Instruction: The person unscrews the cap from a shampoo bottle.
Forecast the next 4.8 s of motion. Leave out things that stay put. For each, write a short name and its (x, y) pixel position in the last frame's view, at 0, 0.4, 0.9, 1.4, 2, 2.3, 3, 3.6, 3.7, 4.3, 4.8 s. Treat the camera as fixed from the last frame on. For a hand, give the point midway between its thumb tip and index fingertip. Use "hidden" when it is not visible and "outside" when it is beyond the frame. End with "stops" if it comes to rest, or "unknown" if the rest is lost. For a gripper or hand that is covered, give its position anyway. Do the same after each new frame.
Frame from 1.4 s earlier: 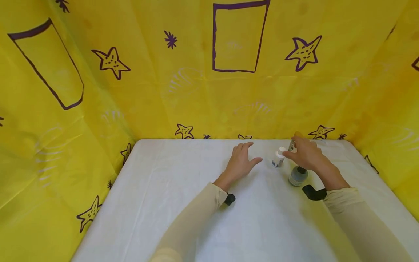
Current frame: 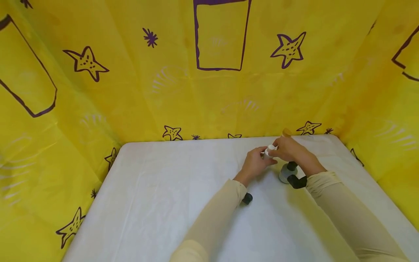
small white bottle: (267, 154) (268, 155) (266, 154) (255, 152) (246, 153) (242, 154) (234, 157) (235, 158) (235, 158) (236, 162) (235, 163)
white bottle cap: (271, 148) (271, 149) (270, 148) (259, 145) (251, 145) (247, 145) (239, 147) (241, 149) (241, 149) (242, 153) (240, 155)
left hand: (274, 155) (273, 158) (272, 154) (261, 152) (251, 155) (248, 157) (240, 161) (242, 161) (242, 161) (244, 166) (242, 167)
right hand: (271, 152) (271, 154) (270, 153) (258, 151) (248, 149) (244, 148) (233, 148) (236, 152) (236, 152) (236, 158) (235, 160)

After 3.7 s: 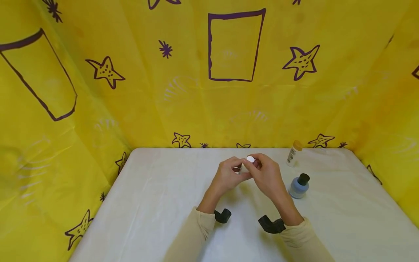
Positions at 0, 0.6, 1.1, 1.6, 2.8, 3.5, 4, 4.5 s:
small white bottle: (244, 168) (245, 172) (244, 173) (241, 176) stops
white bottle cap: (250, 159) (251, 163) (249, 165) (246, 166) (248, 167) (247, 170) stops
left hand: (251, 171) (252, 176) (251, 178) (247, 181) (248, 181) (245, 185) stops
right hand: (245, 162) (244, 168) (244, 170) (240, 173) stops

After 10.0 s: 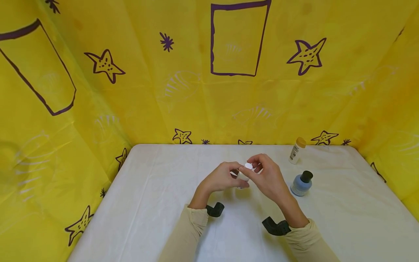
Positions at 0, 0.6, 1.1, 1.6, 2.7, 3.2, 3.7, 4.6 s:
small white bottle: (242, 175) (241, 175) (241, 175) (241, 174) (239, 171) (226, 161) (212, 153) (197, 146)
white bottle cap: (249, 166) (248, 164) (249, 165) (248, 164) (251, 161) (245, 163) (234, 162) (209, 156)
left hand: (247, 181) (247, 180) (247, 181) (248, 180) (244, 176) (230, 164) (216, 156) (199, 147)
right hand: (243, 168) (243, 166) (244, 167) (244, 165) (246, 162) (242, 166) (231, 163) (206, 158)

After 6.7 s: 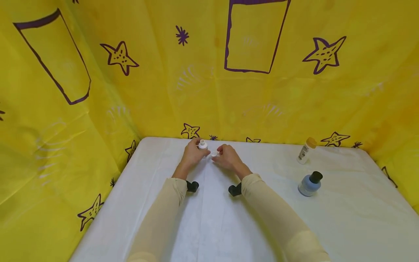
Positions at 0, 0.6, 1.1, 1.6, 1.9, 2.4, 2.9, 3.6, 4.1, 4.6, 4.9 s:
blue bottle with black cap: (310, 185) (310, 185) (310, 185) (310, 185) (310, 185) (310, 185) (310, 185) (312, 182) (312, 182) (304, 175) (294, 170)
left hand: (203, 146) (201, 138) (221, 139) (251, 148) (268, 155) (297, 168) (311, 179) (314, 184) (313, 184) (307, 178) (300, 174)
right hand: (212, 155) (230, 145) (256, 142) (283, 144) (299, 149) (315, 162) (317, 169) (315, 175) (314, 176) (305, 169) (295, 164)

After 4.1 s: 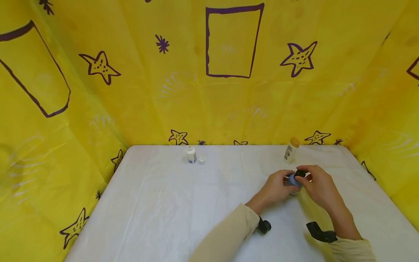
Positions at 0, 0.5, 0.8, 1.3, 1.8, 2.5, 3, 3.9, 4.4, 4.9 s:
blue bottle with black cap: (295, 180) (287, 174) (277, 170) (259, 165) (243, 168) (233, 171) (235, 173) stops
left hand: (297, 182) (291, 177) (284, 174) (267, 172) (251, 174) (241, 175) (241, 176) (240, 181) (242, 180) (240, 178)
right hand: (297, 175) (288, 168) (278, 164) (260, 158) (243, 160) (232, 166) (233, 168) (233, 167) (235, 171) (234, 167)

